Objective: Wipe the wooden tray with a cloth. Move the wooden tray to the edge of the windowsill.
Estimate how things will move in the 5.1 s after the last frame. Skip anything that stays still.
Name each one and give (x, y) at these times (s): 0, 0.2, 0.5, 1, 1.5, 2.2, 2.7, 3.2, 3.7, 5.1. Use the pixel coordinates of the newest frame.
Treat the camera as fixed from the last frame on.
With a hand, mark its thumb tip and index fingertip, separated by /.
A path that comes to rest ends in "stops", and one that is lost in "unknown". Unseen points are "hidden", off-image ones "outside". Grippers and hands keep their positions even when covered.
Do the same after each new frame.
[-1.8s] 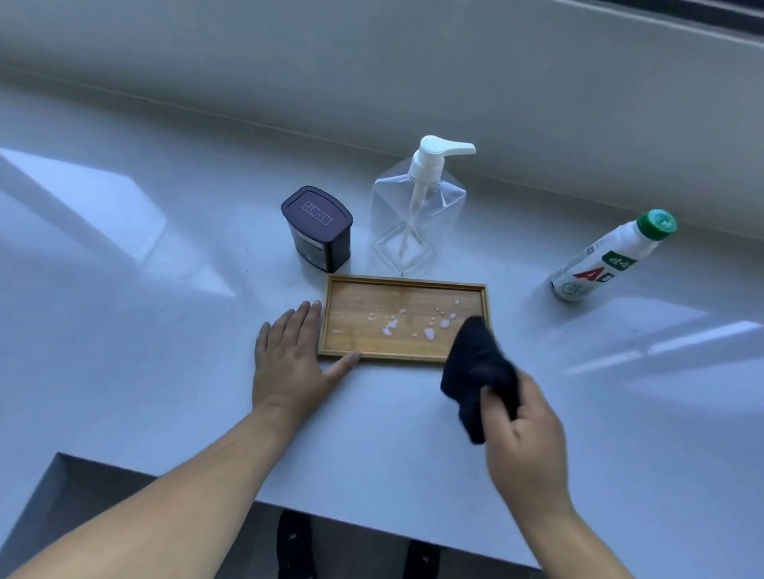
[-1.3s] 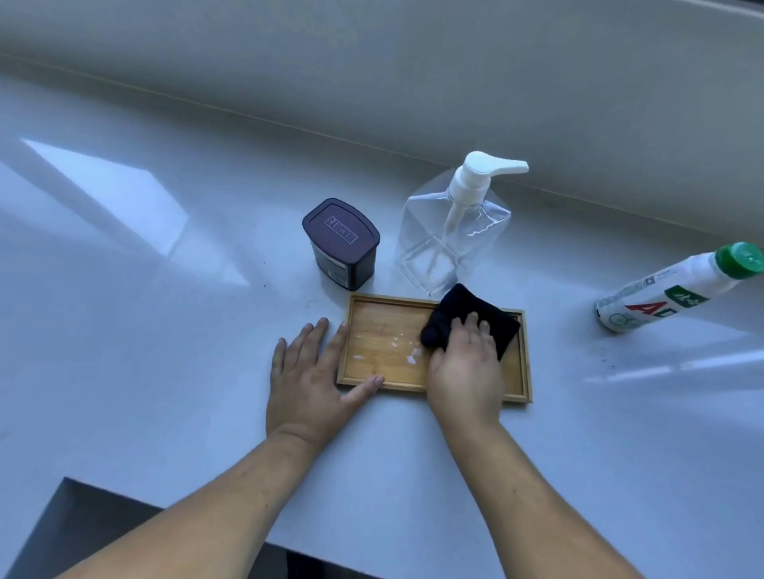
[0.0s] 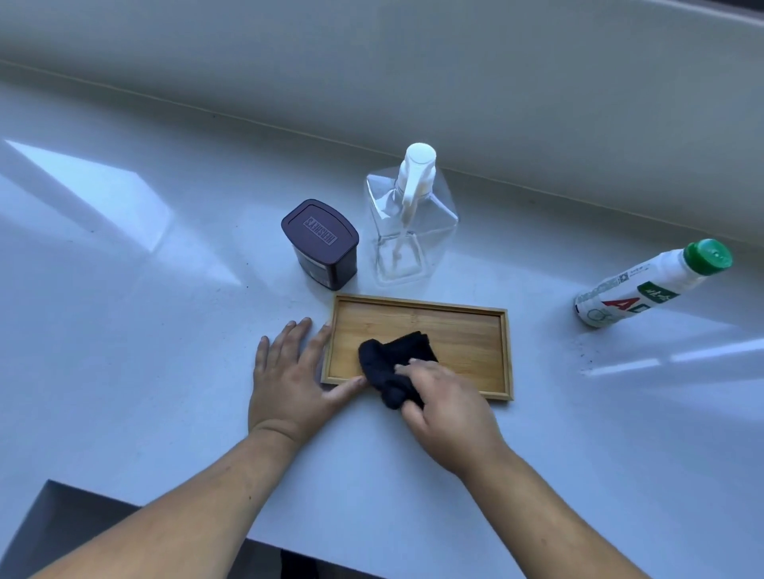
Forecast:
black cloth: (395, 364) (478, 365) (379, 319) (478, 339) (379, 445) (384, 451) stops
wooden tray: (418, 346) (418, 346) (418, 346) (418, 346) (418, 346) (420, 349) (624, 437) (763, 367) (715, 280) (684, 247)
left hand: (358, 375)/(325, 326) (362, 374)/(324, 325) (348, 371)/(324, 325) (363, 374)/(326, 323) (358, 370)/(325, 322) (365, 318)/(349, 318) (559, 405)/(556, 395) outside/(721, 332) (734, 250)/(683, 253) outside
right hand: (408, 402)/(398, 371) (475, 408)/(477, 372) (357, 362)/(363, 323) (488, 372)/(480, 344) (371, 543)/(363, 474) (531, 327)/(504, 367) outside/(763, 490) outside outside outside

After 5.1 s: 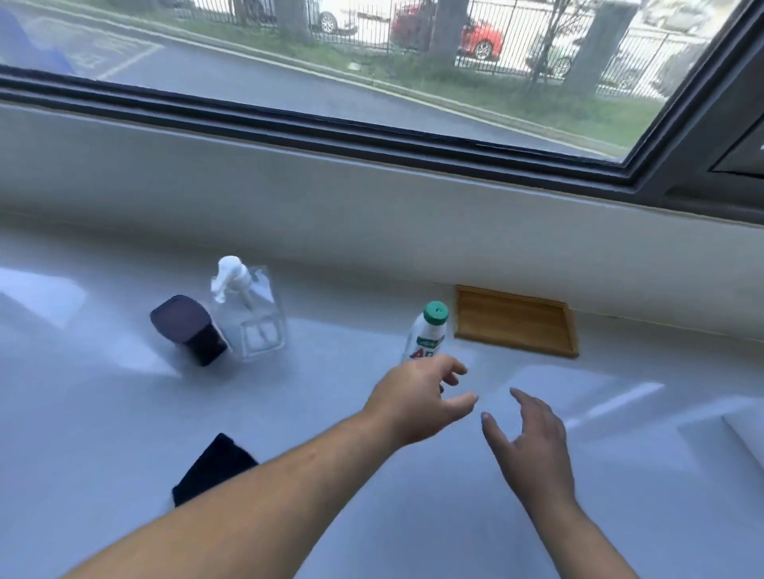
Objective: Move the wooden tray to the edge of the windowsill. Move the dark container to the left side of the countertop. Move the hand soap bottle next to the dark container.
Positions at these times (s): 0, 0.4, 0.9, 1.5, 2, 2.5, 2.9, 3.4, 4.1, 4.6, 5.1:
dark lidded container: (189, 330) (189, 330) (200, 329) (4, 363) outside hidden hidden hidden hidden hidden hidden
clear pump soap bottle: (248, 310) (248, 310) (248, 310) (248, 310) (248, 310) (248, 310) (248, 310) (248, 310) (258, 309) (76, 321) outside
left hand: (477, 392)/(462, 370) (144, 389)/(136, 361) (191, 333)/(170, 288) outside outside unknown
right hand: (486, 418)/(510, 394) (220, 420)/(258, 382) (191, 342)/(194, 333) (7, 382)/(41, 363) outside unknown

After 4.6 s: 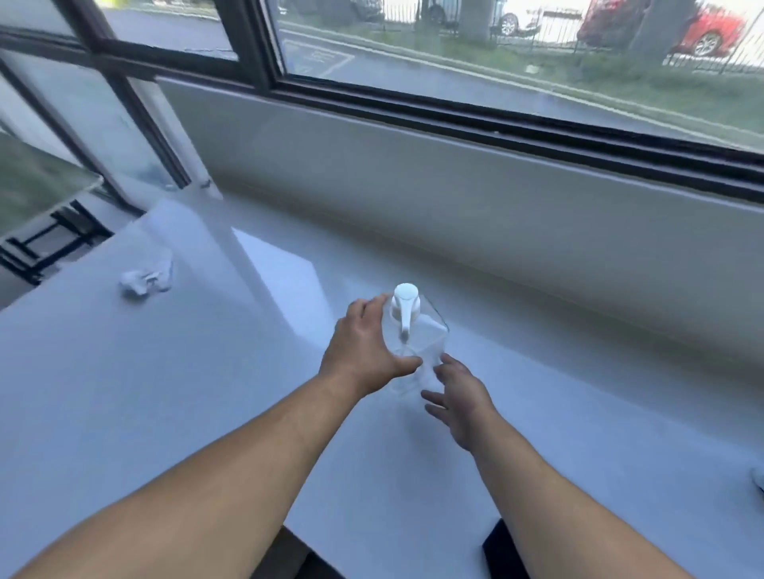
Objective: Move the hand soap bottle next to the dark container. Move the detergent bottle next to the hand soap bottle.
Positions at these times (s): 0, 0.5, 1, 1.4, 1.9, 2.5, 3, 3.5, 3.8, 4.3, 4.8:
clear pump soap bottle: (413, 338) outside outside outside stops
white bottle with green cap: outside outside outside outside outside outside outside (682, 381) (434, 361) outside outside
left hand: (419, 358)/(384, 293) outside outside outside outside (735, 515)/(692, 425) outside (729, 399)/(699, 361) (457, 373)/(437, 341) outside outside
right hand: (438, 371)/(437, 356) outside outside outside (85, 484)/(152, 413) outside outside (686, 405)/(664, 399) (447, 382)/(435, 380) outside outside

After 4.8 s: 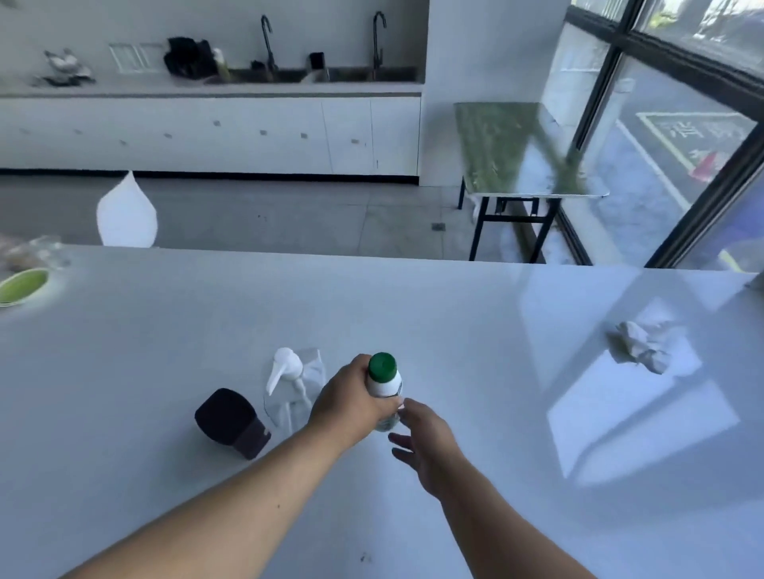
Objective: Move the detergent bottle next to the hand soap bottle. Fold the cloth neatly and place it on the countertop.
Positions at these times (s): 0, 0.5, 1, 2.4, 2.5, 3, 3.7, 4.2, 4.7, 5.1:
left hand: (404, 399)/(385, 373) (401, 390)/(380, 369) (412, 488)/(375, 438) unknown
right hand: (401, 413)/(395, 406) (395, 398)/(395, 391) (515, 546)/(555, 525) unknown

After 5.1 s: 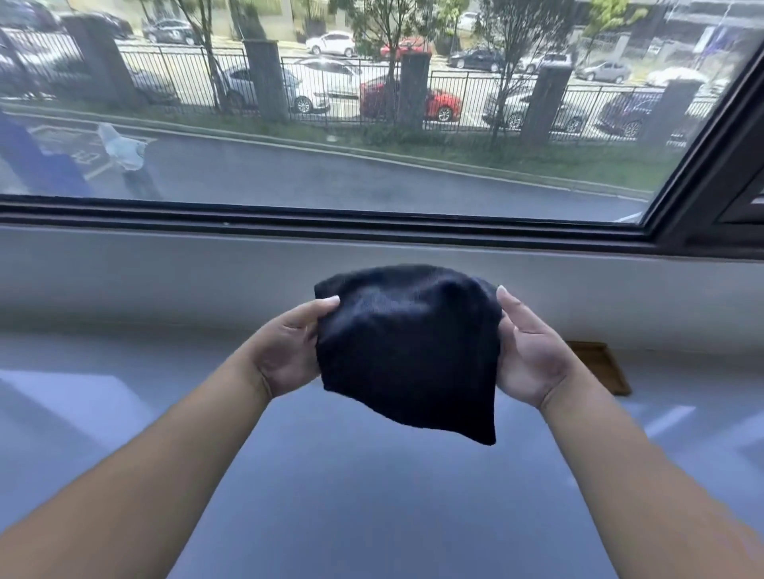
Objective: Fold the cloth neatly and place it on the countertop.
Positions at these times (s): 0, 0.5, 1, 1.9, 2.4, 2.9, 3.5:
black cloth: (408, 350) (395, 353) (394, 357) (396, 371) (389, 399) (407, 384) (386, 410)
left hand: (349, 316)/(367, 312) (327, 306)/(335, 324) (323, 316)/(328, 312) (329, 346)/(321, 346) (386, 350)/(377, 355) (378, 352)/(367, 329) (378, 404)/(368, 390)
right hand: (485, 299)/(452, 302) (469, 324)/(444, 335) (464, 334)/(444, 328) (463, 354)/(478, 365) (411, 348)/(412, 360) (409, 359)/(400, 344) (411, 414)/(409, 384)

